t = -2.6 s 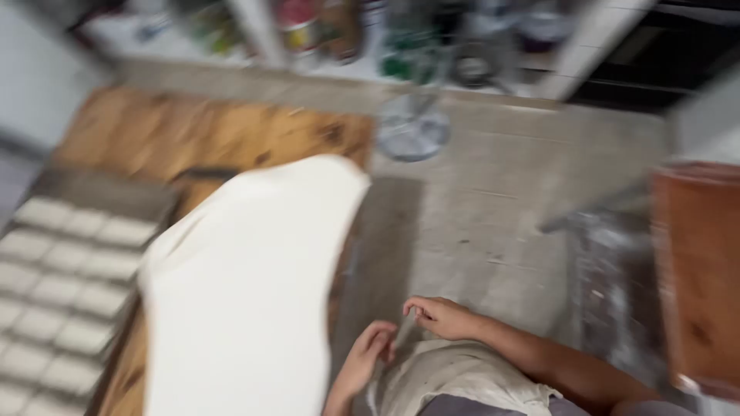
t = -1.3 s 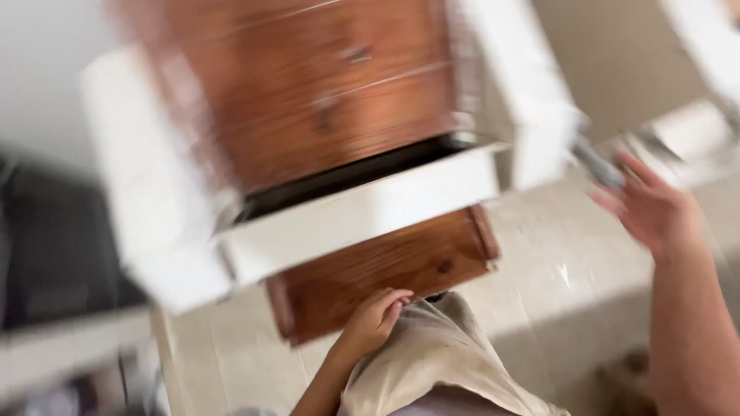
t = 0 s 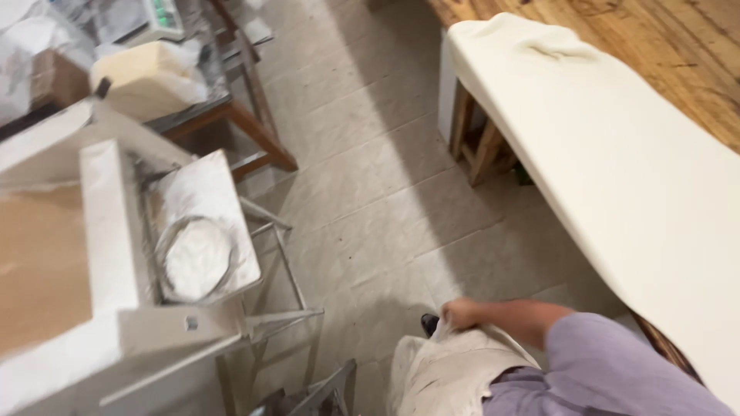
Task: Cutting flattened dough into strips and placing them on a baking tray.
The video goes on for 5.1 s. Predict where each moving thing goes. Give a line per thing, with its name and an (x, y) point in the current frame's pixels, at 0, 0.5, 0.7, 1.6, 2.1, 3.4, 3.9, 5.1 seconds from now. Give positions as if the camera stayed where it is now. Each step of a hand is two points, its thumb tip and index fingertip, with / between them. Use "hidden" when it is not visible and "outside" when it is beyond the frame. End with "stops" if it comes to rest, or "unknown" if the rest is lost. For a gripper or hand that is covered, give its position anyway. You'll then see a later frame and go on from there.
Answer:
long sheet of flattened dough: (647, 196) (647, 196) (647, 196) (595, 212) (591, 188) (613, 200) (598, 212) (598, 212)
right hand: (448, 329)/(443, 320) (473, 253)/(472, 252) (470, 232)/(466, 213) (527, 26)/(541, 26) (522, 26)/(527, 34) (526, 108)/(548, 104) (492, 240)/(518, 256) outside

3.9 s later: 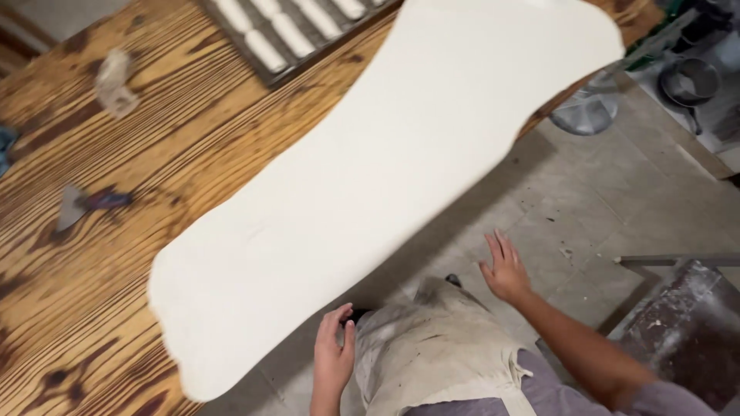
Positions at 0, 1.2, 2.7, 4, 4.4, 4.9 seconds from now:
long sheet of flattened dough: (376, 173) (376, 173) (376, 173) (376, 173) (376, 173) (497, 46)
left hand: (351, 319)/(352, 305) (662, 78)/(660, 76) (625, 7)/(611, 13) (649, 31)/(634, 40) (617, 55)/(605, 77) (598, 33)/(600, 56)
right hand: (481, 261)/(487, 235) (649, 191)/(643, 187) outside outside outside outside

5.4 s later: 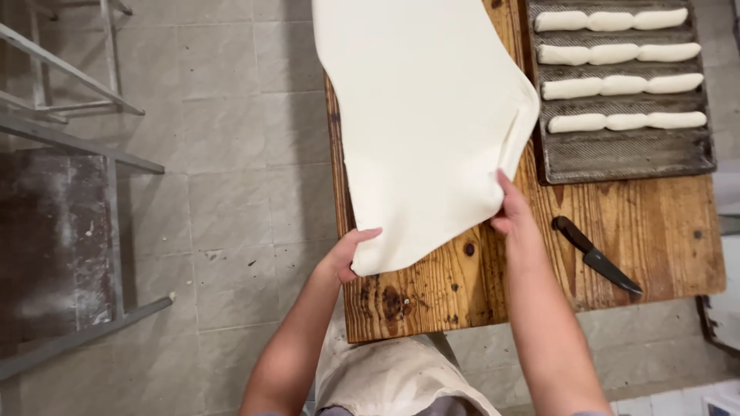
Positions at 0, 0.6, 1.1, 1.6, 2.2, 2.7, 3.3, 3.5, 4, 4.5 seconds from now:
long sheet of flattened dough: (422, 104) (426, 137) (420, 149) (418, 118) (398, 82) (375, 56) (375, 56) outside outside outside
left hand: (383, 233)/(389, 228) (359, 330)/(371, 296) (344, 367)/(363, 318) (281, 327)/(281, 315) (183, 313)/(195, 312) (188, 194)/(201, 197) outside outside outside outside
right hand: (502, 169)/(489, 178) (538, 282)/(530, 277) (550, 314)/(533, 298) (527, 289)/(524, 285) (435, 253)/(445, 247) (375, 163)/(374, 155) outside outside outside outside

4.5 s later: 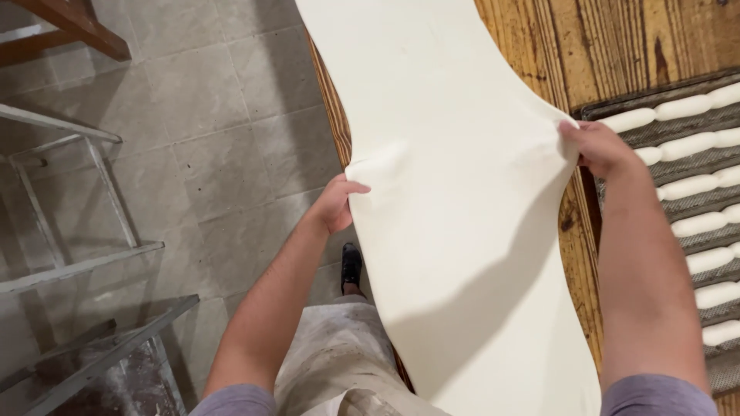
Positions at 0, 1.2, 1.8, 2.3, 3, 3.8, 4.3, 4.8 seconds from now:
long sheet of flattened dough: (457, 191) (432, 154) (427, 86) outside (416, 49) (402, 73) (408, 118) (421, 147)
left hand: (371, 188)/(381, 172) (161, 5)/(180, 8) outside outside outside outside (292, 15)/(346, 7) (297, 89)/(351, 67)
right hand: (559, 121)/(555, 136) (467, 48)/(501, 25) outside outside outside outside (316, 26)/(335, 17) (330, 123)/(351, 104)

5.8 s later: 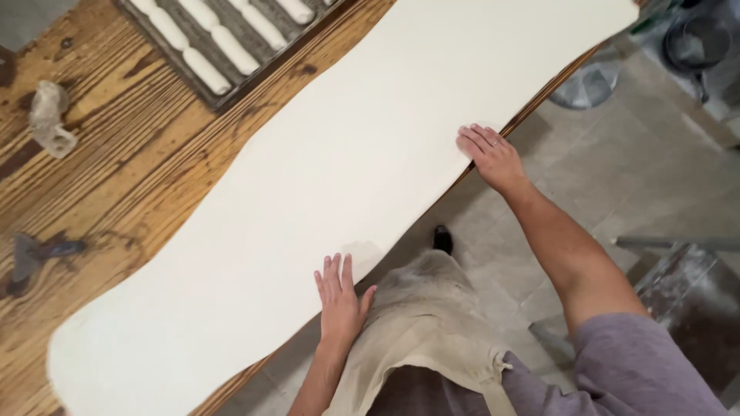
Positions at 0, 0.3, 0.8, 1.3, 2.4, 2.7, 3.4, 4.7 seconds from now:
long sheet of flattened dough: (335, 185) (359, 156) (352, 164) (352, 162) (342, 174) (349, 161) (492, 57) (234, 313)
left hand: (374, 286)/(348, 257) (440, 242)/(420, 216) (451, 258)/(435, 243) (488, 200)/(472, 180) (453, 252)/(435, 237) (456, 267)/(441, 256) (463, 235)/(453, 222) outside
right hand: (473, 146)/(460, 135) (501, 96)/(491, 98) (525, 102)/(511, 104) (527, 102)/(523, 98) (622, 8)/(632, 4) outside (529, 166)/(519, 140) (216, 399)/(195, 400)

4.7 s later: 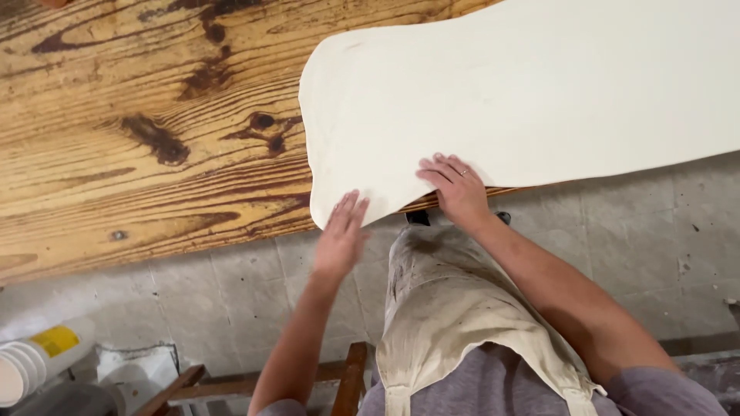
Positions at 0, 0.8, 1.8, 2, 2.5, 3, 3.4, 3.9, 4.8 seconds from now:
long sheet of flattened dough: (578, 98) (550, 91) (578, 73) (591, 67) (652, 45) outside outside outside outside
left hand: (371, 232)/(369, 200) (381, 237)/(377, 208) (344, 182)/(330, 147) (386, 202)/(385, 167) (452, 182)/(456, 148) (568, 185)/(584, 153) (625, 166)/(645, 135) (689, 136)/(716, 98) outside
right hand: (434, 185)/(421, 172) (404, 236)/(389, 214) (478, 171)/(477, 129) (493, 177)/(493, 138) (601, 101)/(626, 57) (653, 166)/(661, 126) (709, 151)/(712, 112) outside outside

